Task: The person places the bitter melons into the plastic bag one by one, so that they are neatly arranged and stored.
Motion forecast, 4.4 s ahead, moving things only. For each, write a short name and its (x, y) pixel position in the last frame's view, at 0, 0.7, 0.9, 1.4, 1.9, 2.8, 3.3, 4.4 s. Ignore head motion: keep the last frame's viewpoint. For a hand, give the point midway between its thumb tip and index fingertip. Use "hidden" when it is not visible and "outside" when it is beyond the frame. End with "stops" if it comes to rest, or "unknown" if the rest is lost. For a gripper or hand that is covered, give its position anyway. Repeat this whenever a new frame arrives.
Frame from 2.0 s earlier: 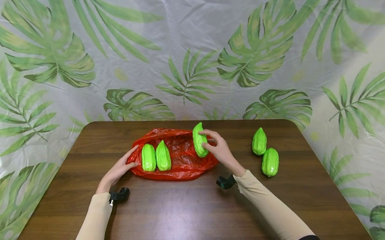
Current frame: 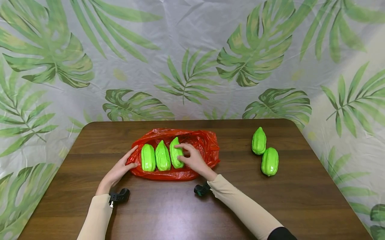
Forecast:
right hand: (179, 151) (178, 152) (179, 152) (184, 149) (193, 144) (211, 136) (222, 135) (246, 133)

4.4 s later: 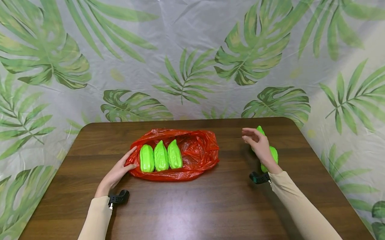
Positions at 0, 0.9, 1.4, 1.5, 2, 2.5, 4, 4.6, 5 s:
green bitter melon: (257, 139) (257, 139) (258, 140) (258, 140) (257, 140) (255, 140) (238, 137) (232, 138) (226, 139)
right hand: (245, 132) (258, 130) (258, 133) (258, 134) (256, 136) (253, 137) (240, 134) (233, 135) (227, 135)

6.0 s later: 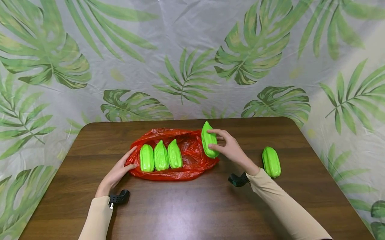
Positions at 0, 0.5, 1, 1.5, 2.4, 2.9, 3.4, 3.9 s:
green bitter melon: (209, 141) (203, 143) (198, 145) (191, 150) (188, 154) stops
right hand: (210, 138) (205, 141) (199, 143) (191, 148) (189, 152) (190, 149) (198, 143) (211, 139)

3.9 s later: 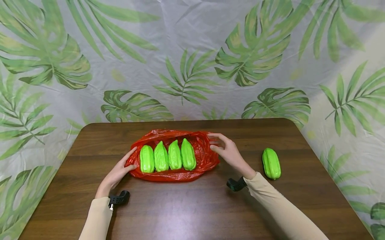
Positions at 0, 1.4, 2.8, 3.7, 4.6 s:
green bitter melon: (271, 163) (271, 163) (271, 163) (261, 157) (250, 150)
right hand: (212, 140) (243, 139) (267, 150) (259, 146) (250, 140)

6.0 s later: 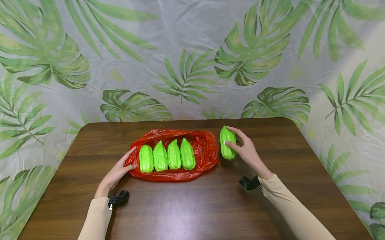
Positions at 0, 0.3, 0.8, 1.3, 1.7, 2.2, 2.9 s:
green bitter melon: (227, 143) (222, 142) (211, 144) (205, 147) (203, 150) (200, 151) (199, 151)
right hand: (228, 134) (221, 134) (211, 137) (204, 142) (200, 144) (201, 148) (207, 145)

